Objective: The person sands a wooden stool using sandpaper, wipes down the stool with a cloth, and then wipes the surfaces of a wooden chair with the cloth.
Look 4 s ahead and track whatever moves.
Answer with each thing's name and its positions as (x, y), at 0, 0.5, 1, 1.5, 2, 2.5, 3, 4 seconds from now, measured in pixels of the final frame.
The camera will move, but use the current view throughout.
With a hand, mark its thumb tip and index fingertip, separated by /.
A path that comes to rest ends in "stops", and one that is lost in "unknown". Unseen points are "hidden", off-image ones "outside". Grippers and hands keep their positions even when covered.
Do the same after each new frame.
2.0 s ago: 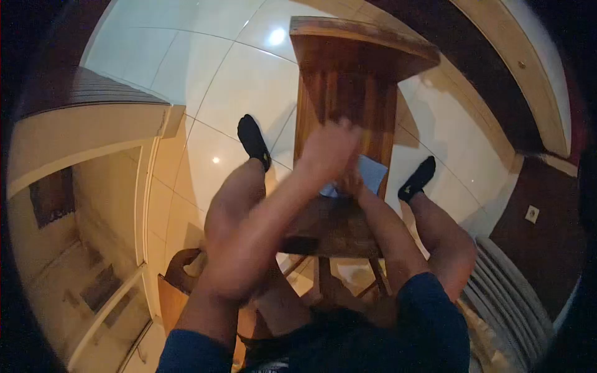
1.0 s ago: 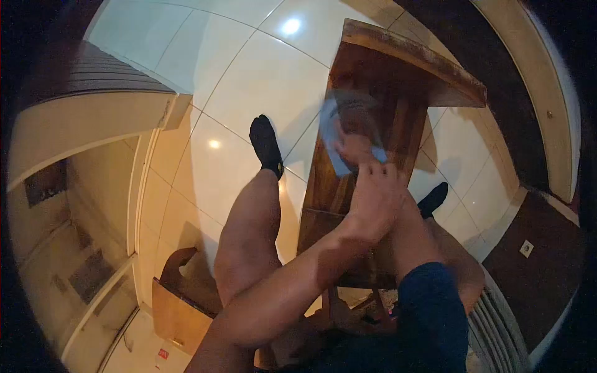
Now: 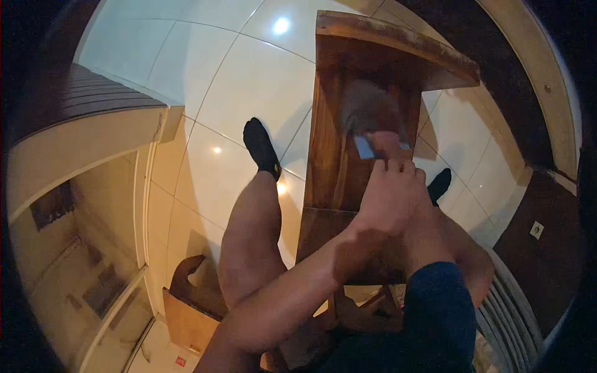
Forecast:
light blue cloth: (373, 117) (341, 145) (363, 108) (329, 97) (340, 131) (329, 153) (339, 126) (383, 113)
wooden slab stool: (362, 154) (363, 144) (358, 146) (359, 143) (362, 145) (361, 140) (353, 146) (335, 154)
left hand: (409, 191)/(409, 176) (407, 191)/(410, 175) (406, 190)/(405, 173) (403, 178)/(399, 163) (399, 191)/(398, 175) (394, 192)/(393, 177) (396, 192)/(392, 178) (384, 176)/(375, 160)
right hand: (358, 134)/(364, 127) (344, 160)/(335, 144) (337, 137)/(336, 121) (324, 97)/(335, 82) (339, 147)/(342, 134) (349, 172)/(349, 152) (331, 163)/(334, 147) (354, 130)/(362, 116)

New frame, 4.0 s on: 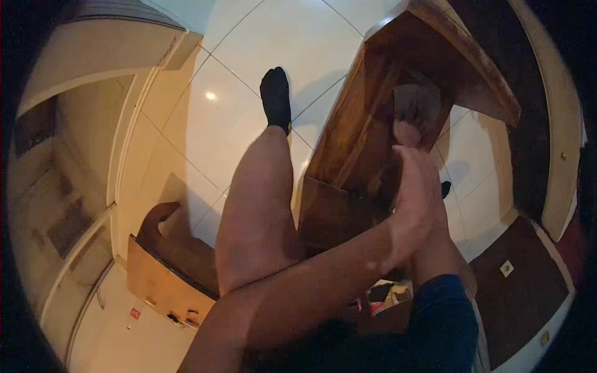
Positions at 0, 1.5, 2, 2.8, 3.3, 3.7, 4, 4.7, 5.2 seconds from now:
light blue cloth: (416, 110) (358, 156) (366, 76) (408, 94) (428, 110) (408, 178) (385, 232) (388, 244) (397, 261)
wooden slab stool: (378, 135) (381, 122) (369, 141) (369, 141) (371, 137) (388, 155) (397, 159) (420, 186) (426, 195)
left hand: (422, 175)/(416, 156) (421, 180)/(416, 162) (418, 178)/(411, 160) (415, 186)/(411, 170) (418, 175)/(422, 154) (414, 181)/(413, 159) (408, 212)/(406, 193) (320, 261)/(347, 236) (309, 254)/(314, 234)
right hand: (382, 115)/(393, 105) (369, 169)/(366, 151) (371, 100)/(373, 79) (390, 140)/(395, 133) (400, 146)/(405, 136) (380, 198)/(382, 198) (388, 243)/(394, 242) (384, 254)/(387, 254) (392, 258)/(411, 240)

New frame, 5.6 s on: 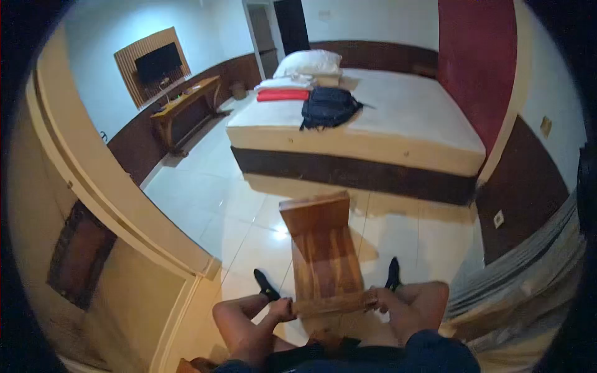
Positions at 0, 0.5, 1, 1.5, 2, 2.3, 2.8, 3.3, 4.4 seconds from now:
light blue cloth: hidden hidden hidden (379, 240) (381, 275) (382, 278) (382, 278) (382, 275) (360, 257)
wooden slab stool: (323, 259) (325, 265) (322, 258) (321, 238) (320, 231) (317, 232) (318, 233) (319, 223) (314, 211)
left hand: (296, 317)/(290, 306) (279, 295)/(273, 281) (279, 243)/(268, 235) (277, 244)/(279, 248) (278, 240)/(283, 241) (272, 237)/(279, 238) (266, 239)/(277, 240) (273, 234)/(283, 238) (253, 245)/(264, 236)
right hand: (366, 308)/(366, 294) (373, 282)/(373, 266) (367, 223)/(369, 224) (360, 213)/(371, 211) (364, 239)/(371, 240) (363, 243)/(369, 244) (373, 239)/(373, 240) (365, 250)/(365, 245) (351, 251)/(353, 236)

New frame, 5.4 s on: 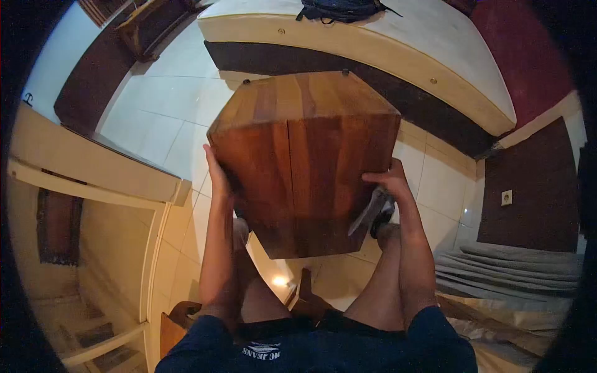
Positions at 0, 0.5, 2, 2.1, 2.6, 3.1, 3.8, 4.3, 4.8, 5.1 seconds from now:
light blue cloth: (369, 211) (357, 189) (372, 204) (374, 201) (370, 208) (388, 240) (440, 241) (346, 324) (244, 243) (210, 307)
wooden slab stool: (303, 168) (304, 143) (332, 163) (333, 162) (358, 164) (350, 167) (371, 137) hidden hidden hidden
left hand: (205, 142)/(230, 135) (264, 146)/(260, 149) (301, 148)/(294, 153) (302, 148)/(294, 153) (377, 141)/(377, 126) (365, 135)/(365, 129) (377, 139)/(382, 132) (377, 151)/(381, 150) (386, 158)/(387, 157) (427, 247)/(430, 250)
right hand: (362, 175)/(368, 157) (350, 144)/(357, 145) (367, 161)/(378, 170) (366, 159)/(378, 167) (364, 162)/(375, 169) (403, 223)/(405, 221) (434, 244)/(434, 248) (331, 325)/(328, 320) (212, 252)/(223, 257) (224, 287)/(220, 296)

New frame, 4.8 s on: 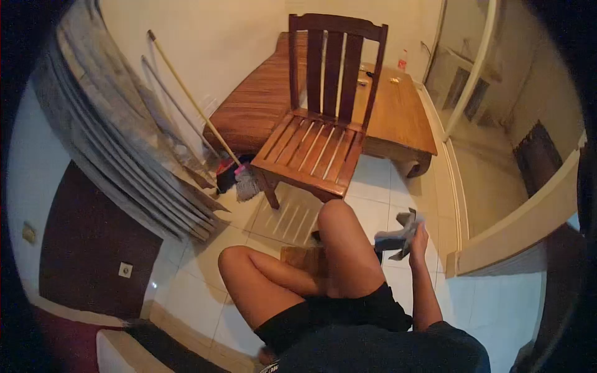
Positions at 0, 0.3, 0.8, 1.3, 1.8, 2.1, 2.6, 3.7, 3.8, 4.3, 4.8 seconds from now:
light blue cloth: (397, 239) (414, 175) (363, 226) (388, 207) (347, 188) (337, 190) (342, 170) (331, 192) (332, 193) (330, 200) (337, 201)
slatted wooden chair: (315, 135) (315, 135) (314, 140) (320, 145) (323, 154) stops
left hand: (260, 339)/(258, 341) (236, 243)/(232, 241) (292, 170)/(288, 173) (312, 187)/(306, 189) (322, 204)/(319, 206) (331, 222)/(327, 223) (315, 186)/(310, 184) (322, 206)/(316, 194) (319, 213)/(316, 201) (319, 209)/(316, 205) (316, 206)/(314, 204)
right hand: (421, 221)/(411, 222) (409, 193)/(409, 187) (372, 197)/(361, 205) (404, 188)/(393, 195) (345, 201)/(344, 185) (336, 213)/(330, 195) (336, 181)/(343, 164) (350, 197)/(350, 183) (350, 201)/(351, 185) (346, 215)/(345, 201) (356, 206)/(358, 200)

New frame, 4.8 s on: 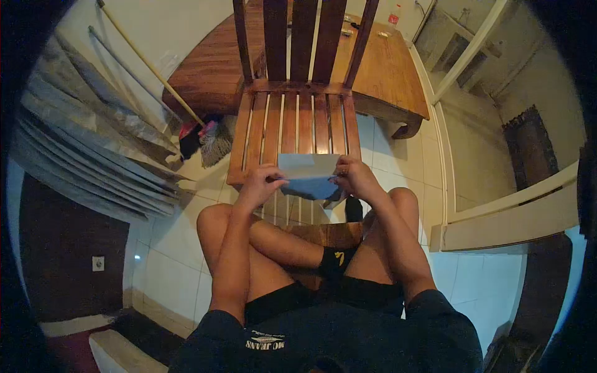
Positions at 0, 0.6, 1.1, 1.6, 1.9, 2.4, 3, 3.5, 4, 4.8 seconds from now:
light blue cloth: (309, 175) (322, 175) (319, 163) (334, 133) (306, 142) (322, 113) (318, 97) (298, 91) (304, 90) (326, 109)
left hand: (283, 182)/(281, 179) (272, 139)/(272, 134) (271, 159)/(264, 151) (277, 163)/(270, 155) (280, 162)/(272, 154) (285, 166)/(278, 156) (297, 168)/(291, 158) (299, 168)/(291, 157) (296, 168)/(289, 155) (289, 161)/(281, 151)
right hand: (334, 182)/(336, 174) (353, 149)/(352, 144) (311, 175)/(303, 156) (325, 142)/(327, 126) (306, 152)/(302, 135) (311, 123)/(314, 106) (303, 96)/(317, 87) (282, 95)/(289, 84) (286, 90)/(293, 87) (305, 108)/(320, 95)

